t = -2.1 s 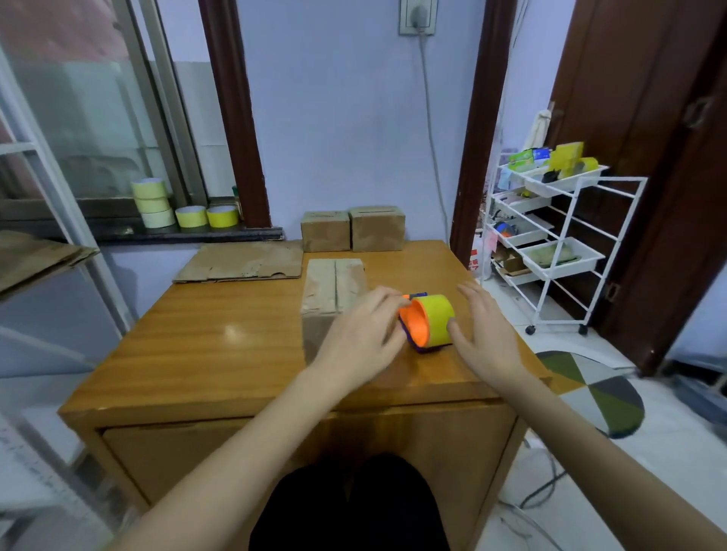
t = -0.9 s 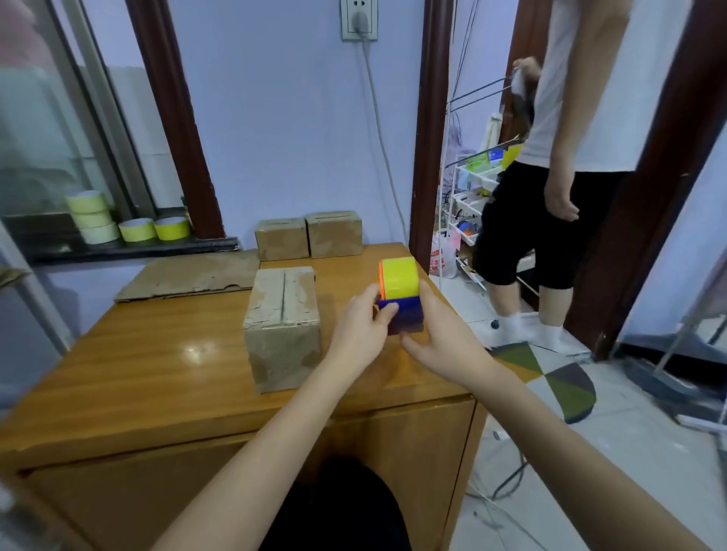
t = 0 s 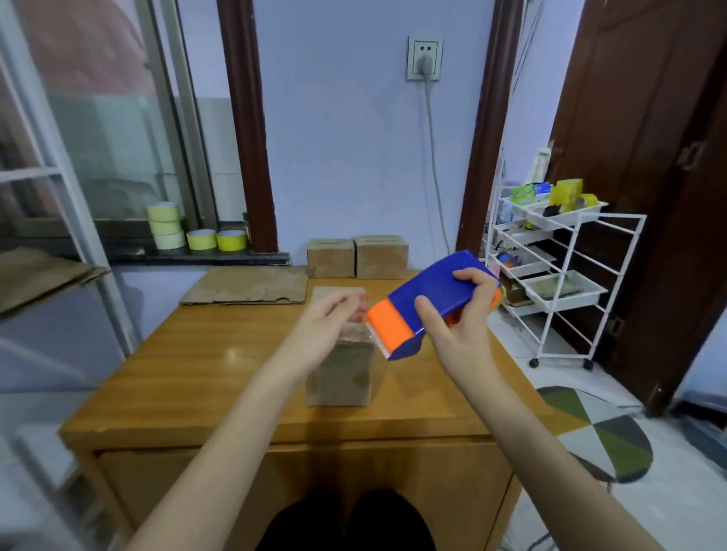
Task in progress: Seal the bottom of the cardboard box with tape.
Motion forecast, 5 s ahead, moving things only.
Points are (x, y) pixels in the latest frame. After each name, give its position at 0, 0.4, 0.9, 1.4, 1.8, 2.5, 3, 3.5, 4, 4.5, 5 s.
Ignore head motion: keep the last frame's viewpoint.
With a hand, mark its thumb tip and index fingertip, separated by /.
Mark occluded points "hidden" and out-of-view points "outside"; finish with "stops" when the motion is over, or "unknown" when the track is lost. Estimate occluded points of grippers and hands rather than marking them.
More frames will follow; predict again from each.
blue and orange tape dispenser with yellow roll: (434, 304) (415, 291) (394, 298) (395, 297) (419, 298) (443, 319) (435, 325) (428, 332) (422, 329) stops
brown cardboard box: (341, 353) (341, 353) (341, 353) (341, 353) (341, 353) (341, 353) (341, 353) (341, 353) (341, 353) (341, 353) (331, 334)
left hand: (356, 291)/(371, 287) (353, 297)/(370, 304) (347, 305)/(359, 310) (347, 305)/(349, 305) (311, 302)/(321, 323) (293, 310)/(291, 334) (297, 320)/(296, 343) (299, 323)/(303, 345) (313, 336)/(300, 320) (333, 343)/(330, 309) (352, 337)/(358, 301)
right hand: (420, 302)/(450, 278) (408, 287)/(445, 267) (379, 297)/(429, 276) (378, 295)/(434, 278) (406, 289)/(466, 273) (413, 322)/(459, 291) (408, 326)/(443, 300) (407, 327)/(440, 309) (400, 322)/(433, 305) stops

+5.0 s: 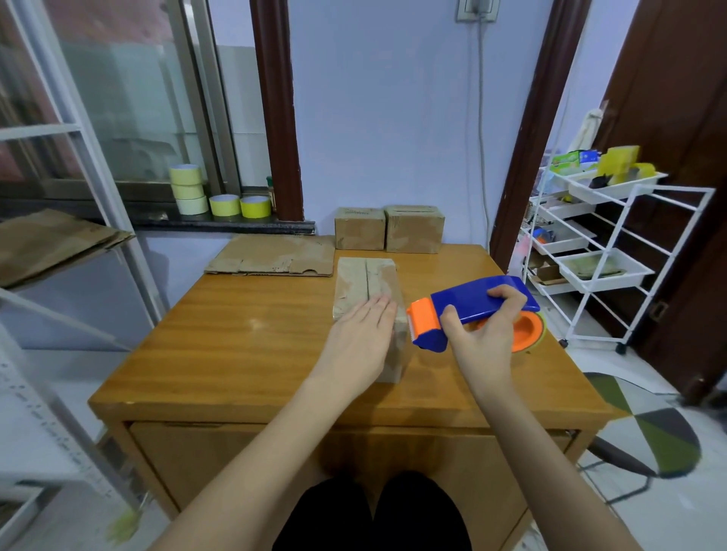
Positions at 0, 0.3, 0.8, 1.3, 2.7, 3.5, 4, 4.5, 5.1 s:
blue and orange tape dispenser with yellow roll: (476, 314) (488, 305) (498, 306) (493, 307) (444, 278) (468, 339) stops
brown cardboard box: (370, 317) (371, 313) (372, 317) (372, 317) (374, 316) (371, 319) (376, 323) (379, 323) (381, 330)
left hand: (393, 320)/(400, 280) (376, 350)/(383, 313) (375, 346)/(385, 312) (378, 339)/(384, 313) (412, 320)/(427, 292) (403, 334)/(409, 307) (368, 282)/(373, 266) (357, 309)/(340, 292) (338, 340)/(355, 310)
right hand: (446, 305)/(485, 288) (464, 294)/(502, 281) (481, 289)/(521, 274) (457, 297)/(495, 276) (429, 308)/(436, 257) (473, 375)/(470, 360) (481, 357)/(473, 339) (407, 308)/(405, 297) (428, 343)/(408, 324)

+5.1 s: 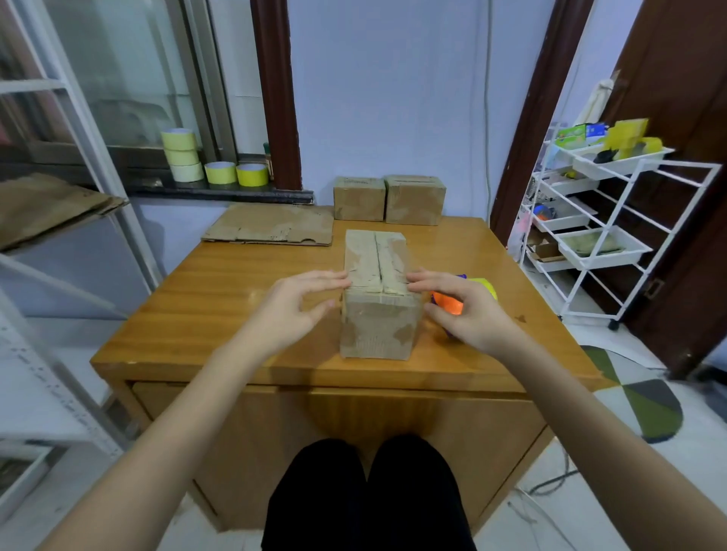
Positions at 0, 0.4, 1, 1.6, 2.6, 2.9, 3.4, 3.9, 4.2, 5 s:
brown cardboard box: (379, 294) (378, 294) (378, 294) (379, 295) (379, 295) (378, 293) (379, 293) (377, 292) (385, 292) (365, 288)
left hand: (337, 304)/(354, 274) (347, 306)/(353, 286) (355, 312)/(351, 292) (368, 286)/(348, 288) (348, 292)/(350, 291) (373, 306)/(384, 283) (362, 307)/(365, 281) (372, 319)/(365, 277) (377, 318)/(365, 277) (388, 333)/(422, 295)
right hand: (426, 309)/(406, 289) (415, 310)/(404, 290) (409, 294)/(404, 292) (384, 278)/(410, 291) (413, 298)/(408, 296) (386, 289)/(383, 283) (404, 296)/(391, 282) (399, 316)/(417, 270) (388, 343)/(416, 298) (401, 327)/(409, 285)

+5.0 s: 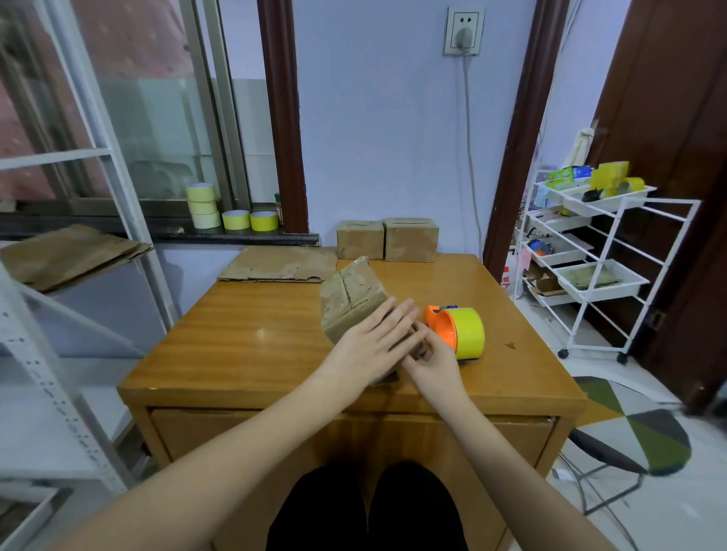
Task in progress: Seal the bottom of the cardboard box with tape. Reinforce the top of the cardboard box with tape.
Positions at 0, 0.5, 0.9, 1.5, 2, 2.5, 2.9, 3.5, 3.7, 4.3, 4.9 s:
blue and orange tape dispenser with yellow roll: (456, 332) (456, 332) (456, 332) (456, 332) (456, 332) (458, 322) (466, 324) (500, 260) (497, 245) (375, 209) (326, 256)
brown cardboard box: (361, 316) (383, 308) (378, 341) (375, 337) (382, 338) (375, 335) stops
left hand: (383, 357)/(412, 321) (378, 347)/(340, 266) (347, 350)/(327, 303) (350, 317)/(358, 302) (355, 311)/(369, 291) (392, 321)/(407, 309) (401, 322)/(415, 313) (450, 302)/(455, 285) (458, 282)/(457, 272) (370, 217)/(377, 215) (342, 201)/(352, 215)
right hand: (395, 351)/(401, 314) (428, 324)/(429, 290) (403, 308)/(395, 302) (399, 310)/(398, 307) (462, 321)/(481, 301) (436, 335)/(468, 323) (451, 342)/(469, 341) (494, 281)/(500, 271) (495, 265)/(496, 251) (375, 273)/(418, 191) (318, 290)/(316, 233)

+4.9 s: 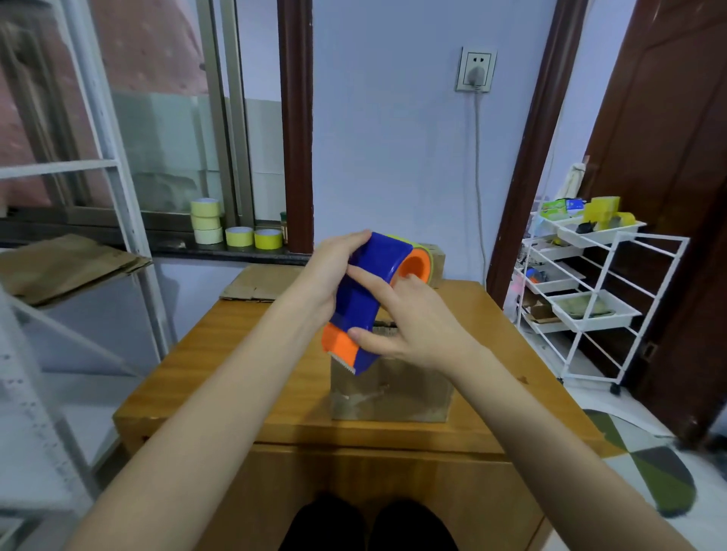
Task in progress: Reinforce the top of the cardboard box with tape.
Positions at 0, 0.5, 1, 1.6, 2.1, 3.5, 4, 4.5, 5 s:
blue and orange tape dispenser with yellow roll: (374, 296) (393, 281) (398, 278) (387, 280) (391, 280) (416, 274) (454, 271) (446, 278) (433, 282)
left hand: (371, 232)/(380, 246) (329, 286)/(339, 292) (341, 292)/(355, 300) (341, 301)/(350, 307) (333, 302)/(339, 311) (332, 287)/(334, 308) (285, 292)/(293, 304) (307, 302)/(306, 316) (302, 305)/(301, 328)
right hand: (346, 323)/(344, 264) (366, 298)/(394, 265) (370, 294)/(400, 260) (356, 289)/(387, 258) (355, 285)/(386, 256) (375, 285)/(422, 247) (409, 290)/(450, 248) (400, 308)/(429, 255) (390, 318)/(404, 264)

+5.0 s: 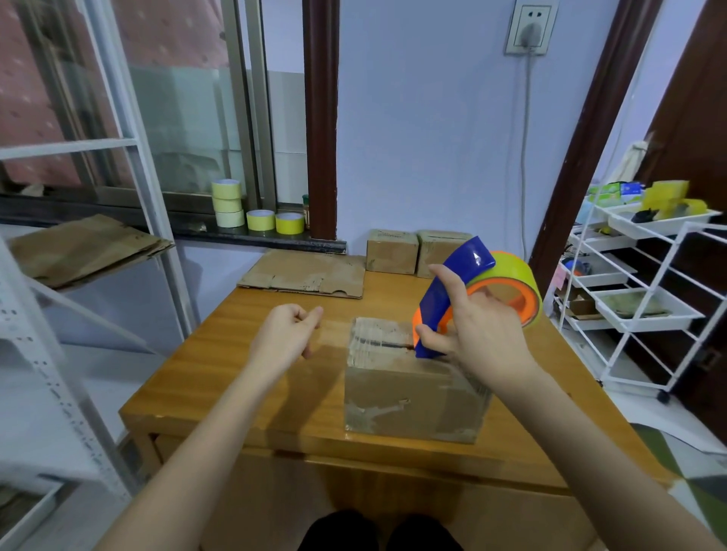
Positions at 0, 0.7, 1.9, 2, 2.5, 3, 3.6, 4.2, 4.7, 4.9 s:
blue and orange tape dispenser with yellow roll: (474, 295) (474, 297) (477, 302) (481, 304) (492, 312) (505, 322) (558, 332) (520, 337) (554, 355) (563, 358)
brown cardboard box: (415, 379) (415, 379) (419, 385) (419, 384) (420, 385) (426, 385) (425, 383) (390, 372) stops
left hand: (318, 303)/(316, 329) (344, 341)/(346, 362) (437, 362)/(413, 317) (439, 363)/(415, 318) (439, 362)/(414, 325) (446, 366)/(419, 323) (440, 364)/(419, 322) (474, 365)/(450, 315) (478, 362)/(457, 310) (480, 364)/(458, 309)
right hand: (416, 325)/(436, 264) (420, 332)/(439, 282) (419, 322)/(444, 274) (423, 323)/(449, 276) (444, 323)/(473, 289) (475, 315)/(514, 284) (512, 334)/(561, 296) (483, 334)/(559, 300) (536, 333)/(608, 327) (519, 354)/(586, 324)

